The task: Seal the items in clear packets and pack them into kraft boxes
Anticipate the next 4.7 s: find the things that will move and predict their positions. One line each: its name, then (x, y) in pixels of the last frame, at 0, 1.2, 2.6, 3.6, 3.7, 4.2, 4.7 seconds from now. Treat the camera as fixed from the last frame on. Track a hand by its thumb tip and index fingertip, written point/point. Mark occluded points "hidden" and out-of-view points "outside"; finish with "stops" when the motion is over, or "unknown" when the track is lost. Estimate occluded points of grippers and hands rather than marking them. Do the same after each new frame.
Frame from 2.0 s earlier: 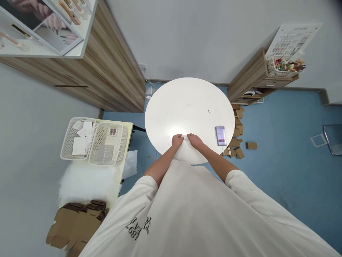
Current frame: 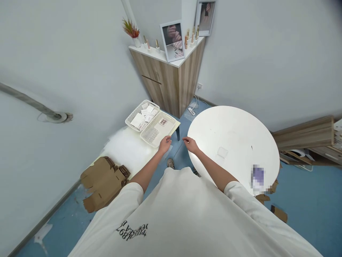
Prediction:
small card of press-on nails: hidden hidden (180, 124) (223, 160) stops
left hand: (171, 141)/(172, 137) (146, 116)/(145, 114) (177, 122)/(177, 126) (215, 161)/(217, 159) (216, 162)/(217, 160) (217, 163)/(218, 159) (218, 154)/(218, 150)
right hand: (186, 141)/(182, 139) (155, 121)/(153, 121) (184, 125)/(183, 125) (228, 165)/(226, 166) (227, 165)/(226, 167) (226, 165)/(224, 167) (232, 157)/(229, 156)

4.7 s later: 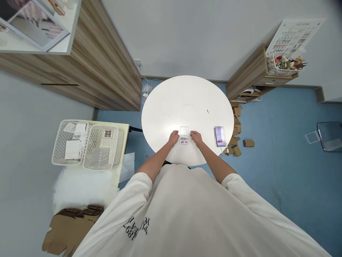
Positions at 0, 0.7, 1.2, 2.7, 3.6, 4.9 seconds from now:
small clear hinged plastic case: (184, 138) (184, 135) (183, 136) (181, 137) (165, 133) (165, 133)
small card of press-on nails: (184, 141) (184, 137) (183, 137) (181, 137) hidden (165, 133)
left hand: (180, 137)/(179, 132) (180, 133)/(180, 127) (178, 139)/(179, 134) (175, 151)/(180, 146) (158, 149)/(162, 142) (152, 181)/(152, 171)
right hand: (191, 134)/(189, 133) (192, 126)/(189, 128) (191, 134)/(189, 134) (185, 150)/(184, 141) (167, 148)/(168, 136) (167, 175)/(165, 168)

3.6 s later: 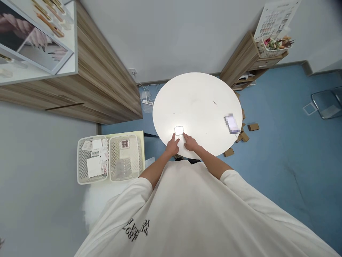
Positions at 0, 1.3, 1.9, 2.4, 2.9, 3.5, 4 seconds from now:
translucent white wrapping sheet: (104, 198) (104, 198) (104, 198) (104, 198) (112, 199) stops
left hand: (177, 147)/(179, 140) (180, 178)/(177, 169) (145, 200)/(141, 192) (136, 208)/(134, 202) (135, 209)/(134, 202) (133, 210)/(133, 203) (131, 212)/(133, 204)
right hand: (186, 144)/(184, 133) (192, 169)/(188, 164) (156, 191)/(154, 186) (143, 200)/(139, 197) (145, 198)/(141, 192) (137, 204)/(132, 197) (136, 209)/(131, 202)

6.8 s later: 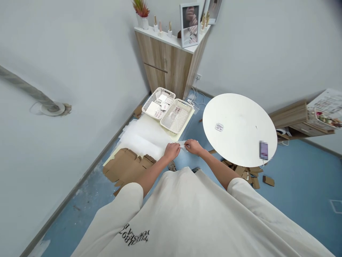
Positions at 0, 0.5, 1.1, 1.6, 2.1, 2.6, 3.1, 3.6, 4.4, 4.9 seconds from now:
small clear hinged plastic case: (219, 127) (219, 127) (219, 127) (219, 127) (219, 127) (219, 127) (219, 126) (232, 128) (241, 144) (239, 144)
small card of press-on nails: (219, 127) (219, 127) (219, 127) (219, 127) (219, 127) (219, 127) (218, 127) (232, 128) (241, 144) (239, 144)
translucent white wrapping sheet: (159, 138) (182, 141) (215, 136) (221, 135) (227, 141) (225, 140) (223, 139) (225, 137) (235, 131) (238, 129)
left hand: (180, 148)/(180, 148) (202, 144)/(202, 143) (233, 135)/(232, 136) (227, 144)/(227, 144) (226, 145)/(227, 140) (221, 144)/(225, 138) (220, 144)/(225, 138) (223, 140)/(226, 136) (230, 133)/(234, 130) (229, 140)/(235, 136)
right hand: (186, 146)/(185, 147) (213, 142)/(211, 142) (249, 138)/(244, 136) (244, 149)/(240, 144) (241, 148)/(240, 144) (228, 131)/(228, 127) (221, 128)/(223, 124) (237, 129)/(237, 127) (246, 145)/(245, 142) (245, 144)/(243, 142)

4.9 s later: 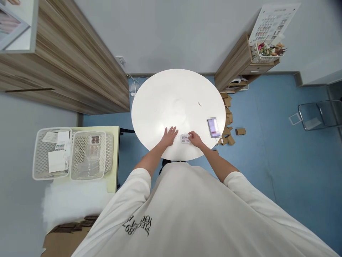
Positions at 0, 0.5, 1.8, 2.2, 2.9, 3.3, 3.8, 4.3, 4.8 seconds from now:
left hand: (173, 140)/(179, 131) (175, 143)/(178, 133) (179, 146)/(177, 134) (170, 137)/(171, 133) (177, 141)/(182, 134) (179, 145)/(181, 136) (179, 139)/(179, 138) (177, 141)/(180, 132) (176, 146)/(179, 135)
right hand: (189, 138)/(189, 135) (186, 138)/(185, 135) (185, 134)/(186, 135) (186, 136)/(187, 134) (189, 133)/(190, 128) (184, 144)/(181, 137) (183, 139)/(183, 138) (183, 136)/(182, 132) (184, 145)/(180, 138)

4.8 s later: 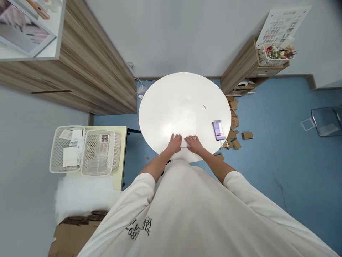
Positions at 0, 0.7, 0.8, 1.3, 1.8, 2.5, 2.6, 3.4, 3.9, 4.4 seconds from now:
left hand: (180, 147)/(184, 137) (182, 147)/(182, 143) (182, 144)/(182, 141) (180, 144)/(183, 135) (183, 143)/(183, 141) (182, 143)/(184, 132) (182, 144)/(184, 133) (180, 150)/(186, 141) (177, 148)/(183, 141) (176, 141)/(171, 139)
right hand: (188, 147)/(184, 139) (187, 146)/(184, 143) (187, 144)/(185, 142) (189, 143)/(188, 135) (189, 142)/(185, 139) (193, 140)/(194, 133) (193, 139)/(197, 134) (191, 137)/(196, 134) (186, 139)/(185, 136) (185, 141)/(183, 134)

